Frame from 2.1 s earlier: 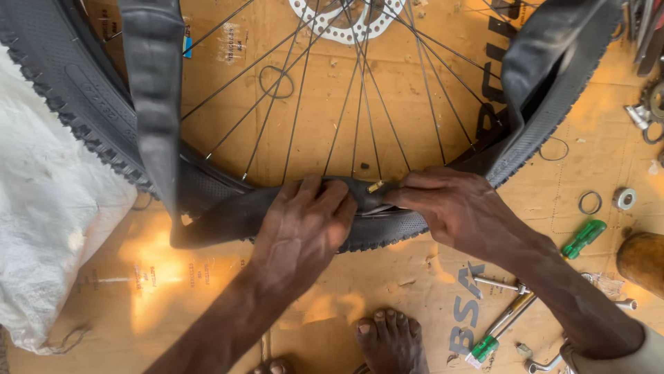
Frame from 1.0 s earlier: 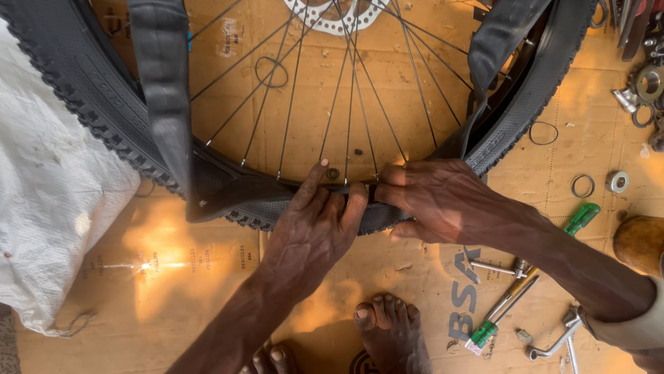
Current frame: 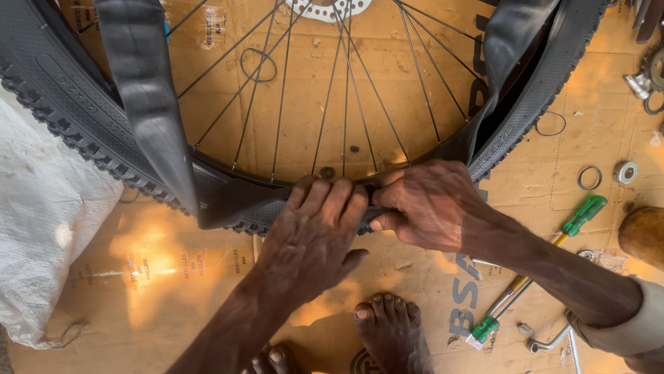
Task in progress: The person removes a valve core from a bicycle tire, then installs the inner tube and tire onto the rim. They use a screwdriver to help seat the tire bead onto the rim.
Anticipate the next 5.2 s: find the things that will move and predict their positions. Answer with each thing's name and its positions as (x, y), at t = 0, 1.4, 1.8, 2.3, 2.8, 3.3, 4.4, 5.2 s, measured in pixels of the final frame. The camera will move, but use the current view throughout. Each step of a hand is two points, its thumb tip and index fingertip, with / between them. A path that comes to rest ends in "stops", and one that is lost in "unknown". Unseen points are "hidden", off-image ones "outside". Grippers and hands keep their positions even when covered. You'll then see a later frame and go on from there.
black rubber inner tube: (239, 203) (233, 207) (228, 216) (234, 220) (231, 220) (234, 226) (227, 199) (214, 185)
spoked bicycle wheel with knobby tire and disc rotor: (328, 10) (320, 21) (318, 28) (322, 32) (320, 35) (322, 37) (332, 31) outside
left hand: (368, 248)/(355, 188) (331, 218)/(334, 210) (335, 219)/(332, 211) (342, 220)/(336, 216) (338, 224)/(334, 217) (339, 243)/(336, 222) (353, 223)/(352, 200) (330, 218)/(342, 197)
right hand: (379, 227)/(396, 218) (375, 212)/(369, 214) (374, 224)/(372, 224) (380, 221)/(368, 220) (373, 236)/(369, 219) (378, 233)/(387, 227) (373, 217)/(373, 204) (377, 181)/(375, 165)

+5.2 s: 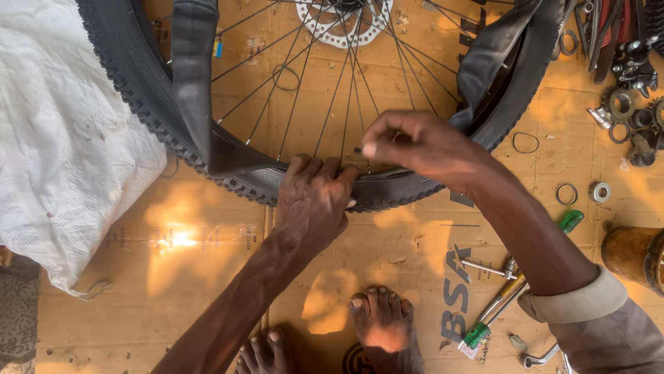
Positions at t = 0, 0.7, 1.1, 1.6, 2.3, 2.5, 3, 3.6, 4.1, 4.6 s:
black rubber inner tube: (233, 158) (211, 143) (209, 141) stops
spoked bicycle wheel with knobby tire and disc rotor: (344, 10) outside outside (341, 6) (337, 11) (336, 11) (337, 12) (338, 6) stops
small brass valve nut: hidden (375, 126) hidden hidden hidden hidden (383, 113) stops
left hand: (332, 200)/(343, 180) (310, 192)/(320, 175) (308, 191)/(317, 182) (315, 184)/(318, 179) (314, 186)/(315, 174) (309, 188)/(315, 177) (311, 188)/(315, 174) (309, 199)/(315, 168) (308, 200)/(314, 171) (316, 210)/(313, 181)
right hand: (374, 160)/(374, 151) (391, 118)/(373, 110) (337, 145)/(331, 142) (340, 167)/(331, 167) (339, 169)/(328, 170) (337, 169)/(348, 168) (325, 151)/(310, 135) (323, 148)/(310, 128) (324, 149)/(313, 133) (333, 168)/(310, 133)

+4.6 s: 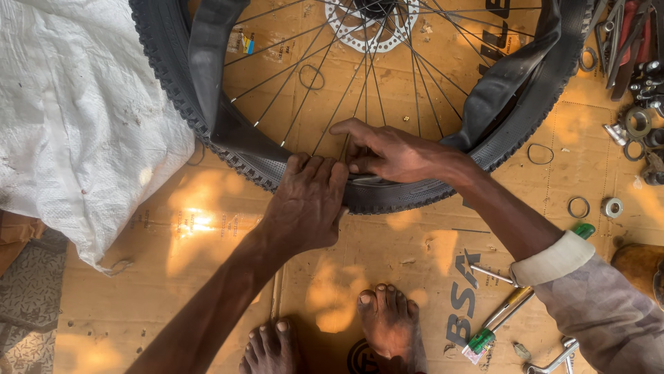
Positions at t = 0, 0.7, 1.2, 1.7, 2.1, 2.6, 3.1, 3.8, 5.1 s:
black rubber inner tube: (237, 136) (241, 136) (243, 134) (238, 134) (238, 136) (238, 143) (236, 143) (232, 146) (227, 159)
left hand: (335, 208)/(335, 179) (341, 203)/(347, 168) (349, 191)/(345, 167) (350, 199)/(345, 167) (355, 197)/(346, 161) (354, 196)/(348, 165) (349, 200)/(344, 164) (354, 200)/(354, 165) (362, 140)/(366, 143)
right hand: (354, 168)/(334, 133) (356, 148)/(337, 117) (351, 149)/(338, 125) (355, 151)/(343, 131) (374, 161)/(348, 128) (358, 159)/(352, 130) (364, 154)/(356, 133) (368, 149)/(364, 134) (385, 153)/(388, 148)

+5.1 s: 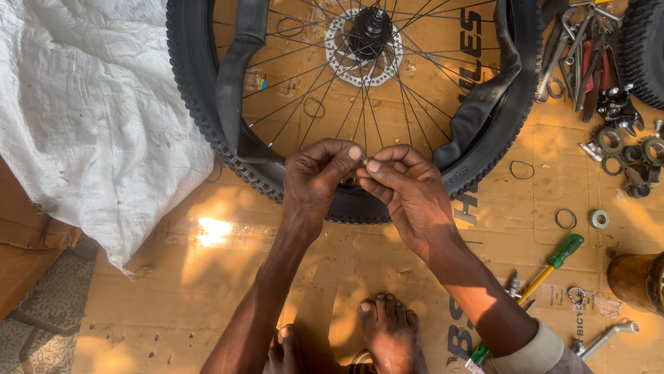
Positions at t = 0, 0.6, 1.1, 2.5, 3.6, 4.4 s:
small metal valve core: (364, 161) hidden hidden hidden (352, 179) hidden
left hand: (355, 151)/(359, 154) (356, 156)/(359, 160) (342, 158)/(344, 160) (357, 212)/(338, 181) (361, 219)/(337, 185) (360, 217)/(338, 186)
right hand: (375, 163)/(378, 159) (360, 173)/(353, 175) (357, 183)/(353, 183) (367, 169)/(358, 172) (356, 172)/(348, 154) (411, 135)/(407, 141)

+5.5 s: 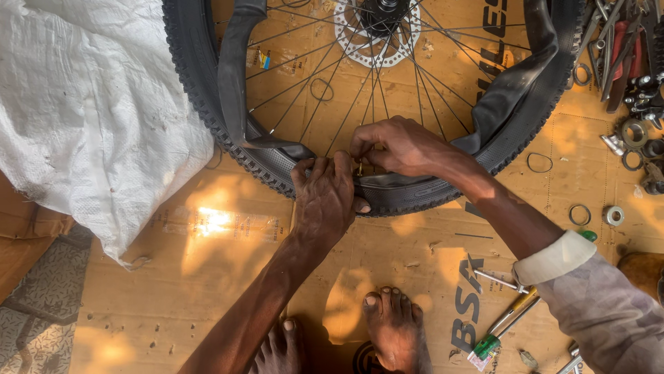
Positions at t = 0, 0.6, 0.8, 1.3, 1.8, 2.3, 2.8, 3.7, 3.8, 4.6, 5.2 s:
black rubber inner tube: (257, 139) (260, 139) (258, 139) (260, 139) (259, 139) (258, 139) (257, 139) (258, 138) (252, 132) (400, 167) (349, 167)
spoked bicycle wheel with knobby tire and disc rotor: (378, 23) (375, 25) (375, 27) (374, 28) (374, 26) (374, 26) (376, 24) (391, 18) (391, 18) (396, 18) (387, 20)
left hand: (370, 203)/(346, 169) (368, 201)/(345, 165) (369, 204)/(346, 169) (368, 207)/(346, 169) (368, 204)/(347, 168) (367, 204)/(345, 168) (361, 192)/(346, 161) (371, 219)/(349, 167) (356, 217)/(338, 153) (344, 171)/(336, 164) (315, 172)/(305, 158)
right hand: (371, 163)/(360, 160) (359, 154)/(346, 154) (364, 156)/(344, 144) (371, 162)/(345, 141) (362, 160)/(342, 144) (361, 166)/(334, 141) (367, 168)/(339, 144) (368, 158)/(357, 131) (375, 135)/(374, 126) (652, 40)/(643, 15) (410, 187)/(395, 169)

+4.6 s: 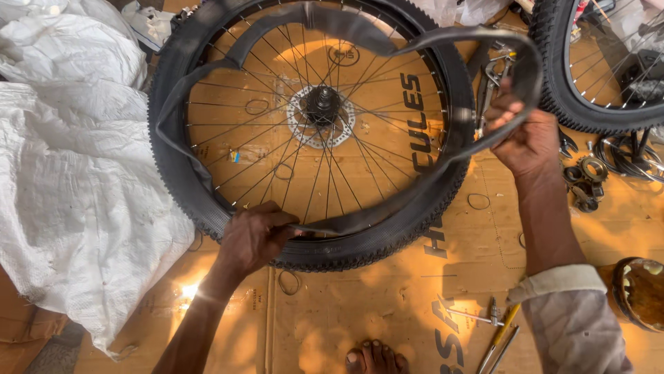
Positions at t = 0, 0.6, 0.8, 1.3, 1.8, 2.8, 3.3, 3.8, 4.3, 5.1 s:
black rubber inner tube: (348, 222) (310, 230) (312, 219) (312, 232) (397, 201) (415, 167) (356, 209) (365, 207) (366, 203) (340, 202)
left hand: (302, 233)/(296, 228) (281, 238)/(272, 228) (282, 215)/(278, 212) (278, 286)/(284, 218) (287, 257)/(275, 231) (314, 277)/(313, 244) (299, 235)/(290, 220) (303, 233)/(286, 225) (298, 219)/(290, 218) (300, 218)/(290, 218)
right hand: (504, 101)/(491, 87) (364, 238)/(348, 225) (377, 222)/(353, 213) (367, 264)/(342, 227) (361, 266)/(343, 240) (335, 237)/(328, 214) (403, 156)/(389, 143) (457, 146)/(482, 107) (466, 106)/(458, 103) (376, 189)/(362, 179)

